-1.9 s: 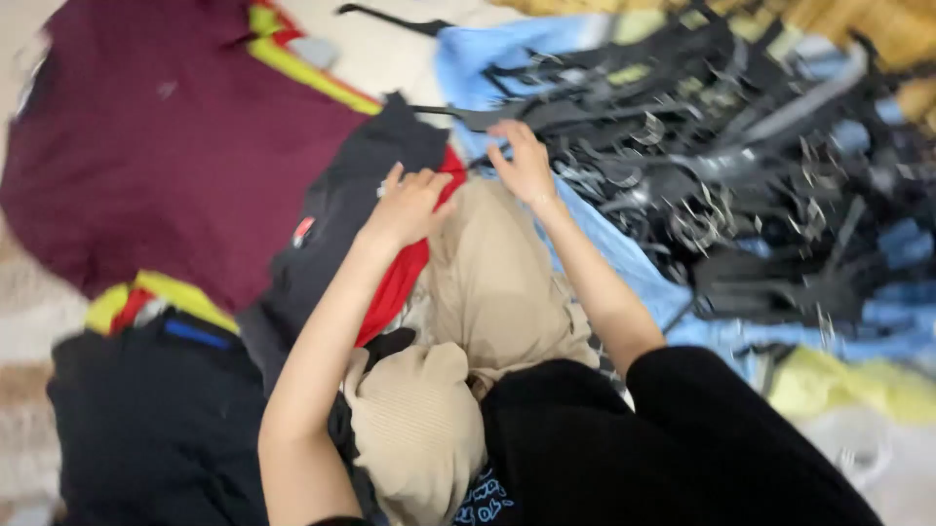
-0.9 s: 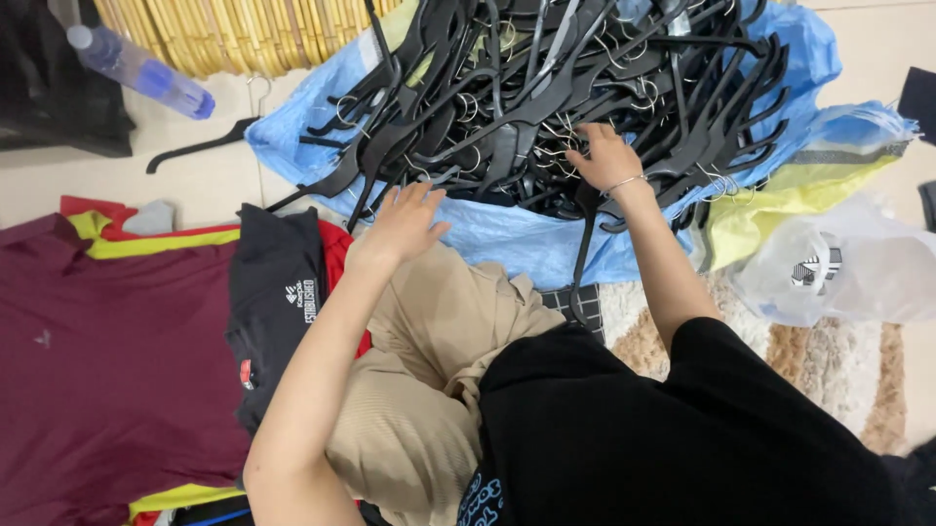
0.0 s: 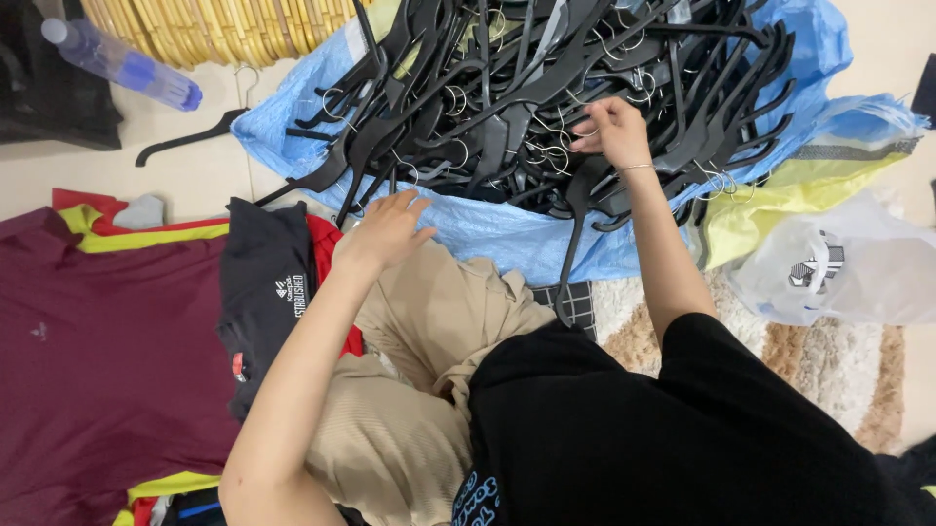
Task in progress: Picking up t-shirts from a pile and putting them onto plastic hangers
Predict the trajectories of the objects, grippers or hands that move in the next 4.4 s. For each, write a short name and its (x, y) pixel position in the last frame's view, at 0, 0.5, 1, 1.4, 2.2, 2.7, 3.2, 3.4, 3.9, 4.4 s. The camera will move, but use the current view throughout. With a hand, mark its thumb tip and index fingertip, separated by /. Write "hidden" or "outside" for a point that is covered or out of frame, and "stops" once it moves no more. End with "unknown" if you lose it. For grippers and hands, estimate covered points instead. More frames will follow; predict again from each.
black plastic hanger with metal hook: (547, 85) (507, 99) (444, 171) (410, 213) (335, 298) (295, 349) (251, 390) (236, 400) (218, 382) (213, 334)
left hand: (432, 230)/(426, 202) (421, 225)/(419, 192) (392, 209)/(406, 168) (365, 240)/(380, 214) (312, 336)/(308, 312) (290, 390)/(279, 364) (260, 423)/(250, 424) (241, 429)/(227, 427) (244, 452)/(255, 444) (210, 453)/(218, 451)
right hand: (599, 105)/(589, 109) (530, 153)/(529, 153) (478, 226)/(475, 225) (445, 262)/(447, 261) (384, 323)/(383, 319) (343, 355)/(341, 355) (279, 377)/(259, 364) (246, 407)/(211, 387) (224, 377)/(191, 365) (211, 339)/(185, 322)

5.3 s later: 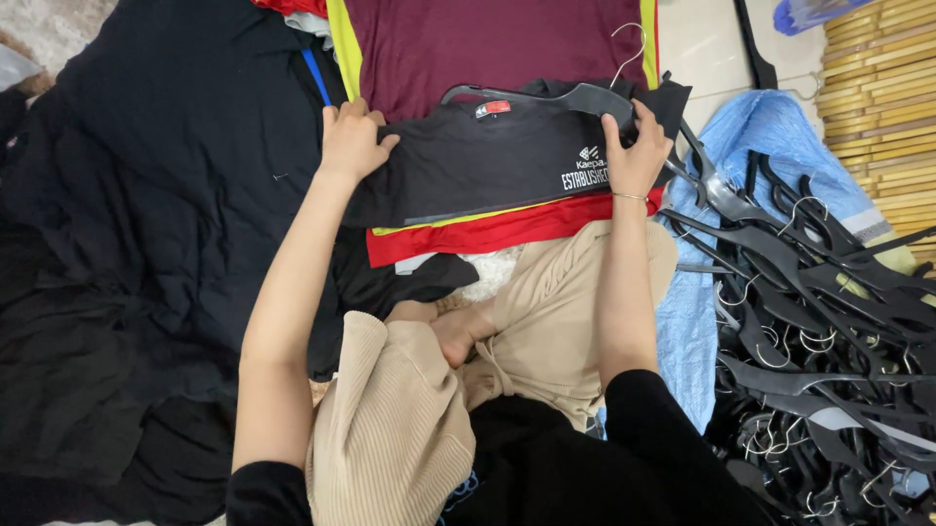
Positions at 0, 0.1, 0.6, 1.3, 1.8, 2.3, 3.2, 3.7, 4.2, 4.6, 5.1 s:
left hand: (395, 140)/(379, 129) (396, 139)/(382, 133) (337, 157)/(332, 152) (442, 166)/(448, 145) (444, 169)/(443, 146) (443, 170)/(445, 145) (441, 118)/(439, 113) (435, 120)/(438, 119) (436, 119)/(439, 121) (437, 119)/(440, 119) (454, 123)/(456, 124)

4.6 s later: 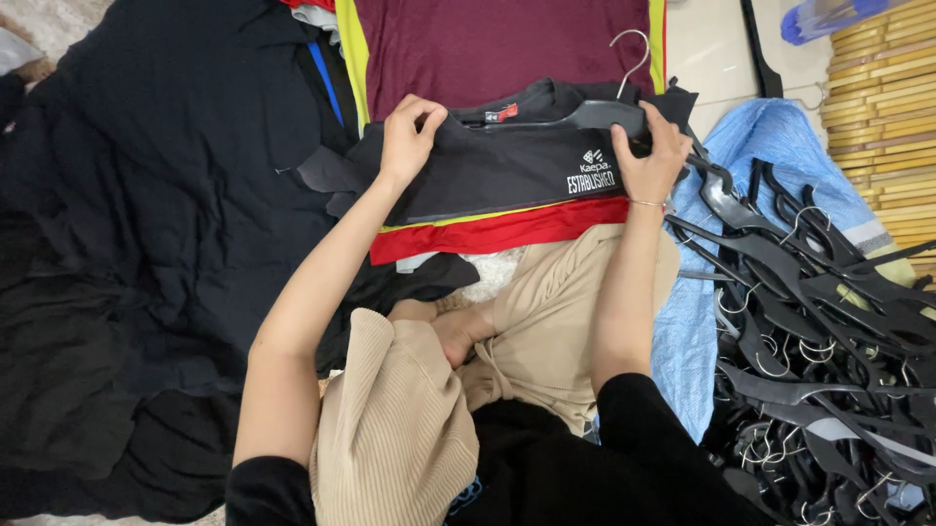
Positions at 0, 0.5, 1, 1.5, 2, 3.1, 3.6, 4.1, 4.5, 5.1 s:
black plastic hanger with metal hook: (605, 114) (597, 114) (591, 108) (592, 108) (573, 116) (589, 107) (548, 128) (548, 127) (535, 136) (521, 141)
left hand: (442, 113)/(445, 113) (460, 118)/(461, 119) (455, 116)/(456, 102) (445, 123)/(441, 122) (460, 123)/(459, 136) (440, 115)/(435, 126) (480, 147)/(467, 153) (471, 152)/(459, 154) (489, 157)/(473, 168) (488, 144)/(494, 135)
right hand: (611, 128)/(641, 103) (597, 127)/(627, 103) (591, 123)/(620, 99) (597, 125)/(621, 99) (574, 130)/(602, 103) (590, 121)/(619, 98) (549, 141)/(573, 109) (549, 141)/(574, 108) (535, 151)/(559, 116) (529, 151)/(545, 113)

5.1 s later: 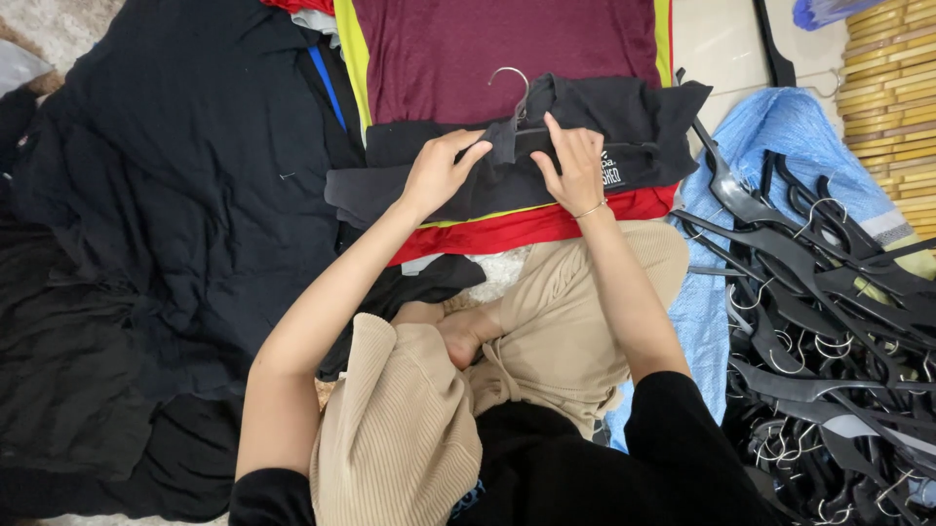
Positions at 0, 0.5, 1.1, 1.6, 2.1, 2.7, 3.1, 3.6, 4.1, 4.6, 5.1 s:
black plastic hanger with metal hook: (521, 140) (502, 127) (481, 104) (467, 109) (462, 105) (466, 111) (464, 109) (462, 110) (469, 117) (484, 120) (488, 120)
dark gray Kaepa printed t-shirt: (509, 175) (509, 172) (506, 160) (505, 155) (509, 154) (513, 156) (513, 154) (511, 156) (514, 158) (515, 161) (508, 164)
left hand: (487, 145)/(493, 136) (482, 159)/(463, 131) (464, 140)/(440, 114) (452, 147)/(431, 124) (450, 145)/(433, 122) (451, 149)/(432, 124) (447, 145)/(427, 114) (445, 147)/(424, 120) (443, 155)/(433, 127) (451, 156)/(445, 131) (456, 153)/(452, 138)
right hand: (530, 150)/(544, 112) (538, 140)/(540, 134) (534, 123)/(538, 98) (543, 108)/(557, 86) (580, 91)/(586, 81) (606, 109)/(602, 86) (634, 92)/(618, 92) (616, 91)/(614, 83) (613, 93)/(613, 88) (585, 98)/(621, 67) (546, 114)/(546, 100)

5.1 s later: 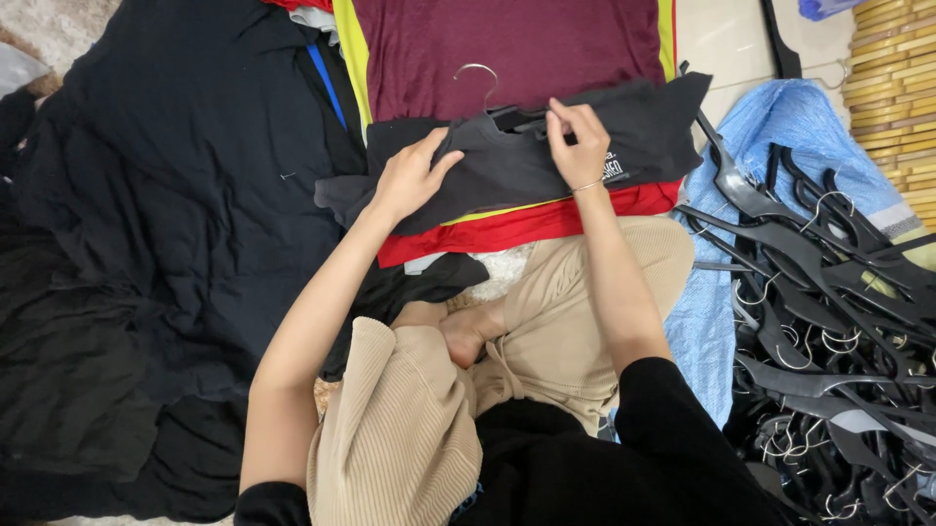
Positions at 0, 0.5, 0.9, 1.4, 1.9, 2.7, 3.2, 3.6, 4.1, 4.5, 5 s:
black plastic hanger with metal hook: (490, 120) (478, 116) (479, 115) (482, 118) (510, 90) (532, 72) (514, 91) (503, 74) (499, 65) (496, 59) (497, 75)
dark gray Kaepa printed t-shirt: (510, 164) (515, 160) (512, 158) (508, 163) (502, 152) (499, 152) (500, 158) (500, 155) (504, 146) (506, 147) (503, 154)
left hand: (458, 154)/(454, 138) (443, 153)/(438, 133) (442, 150)/(438, 129) (445, 152)/(440, 131) (389, 135)/(388, 137) (361, 126)/(352, 115) (410, 136)/(402, 120) (405, 138)/(397, 126) (395, 134)/(391, 121) (395, 132)/(391, 119) (393, 140)/(392, 124)
right hand: (550, 112)/(549, 97) (594, 96)/(604, 71) (569, 108)/(578, 89) (548, 119)/(552, 105) (580, 106)/(586, 94) (600, 98)/(608, 89) (586, 106)/(591, 96) (610, 101)/(611, 99) (648, 87)/(678, 59) (661, 87)/(673, 81) (635, 91)/(662, 61)

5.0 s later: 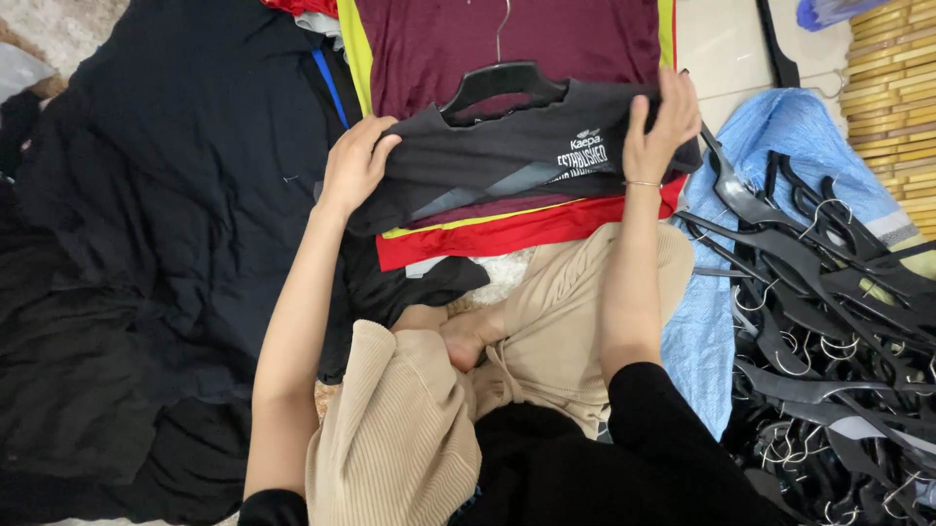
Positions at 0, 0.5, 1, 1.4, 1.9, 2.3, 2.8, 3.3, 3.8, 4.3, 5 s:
black plastic hanger with metal hook: (500, 77) (507, 71) (507, 59) (501, 57) outside outside outside outside outside outside outside
dark gray Kaepa printed t-shirt: (505, 156) (504, 155) (496, 149) (490, 146) (502, 113) (496, 59) outside outside outside outside outside
left hand: (395, 140)/(395, 124) (370, 122)/(370, 118) (342, 113)/(354, 114) (332, 97)/(335, 93) (325, 67)/(320, 50) outside outside outside outside outside (396, 70)/(404, 37)
right hand: (637, 96)/(664, 66) (640, 101)/(652, 99) (638, 103)/(654, 97) (634, 111)/(642, 95) (673, 41)/(693, 17) outside outside outside outside outside (605, 37)/outside

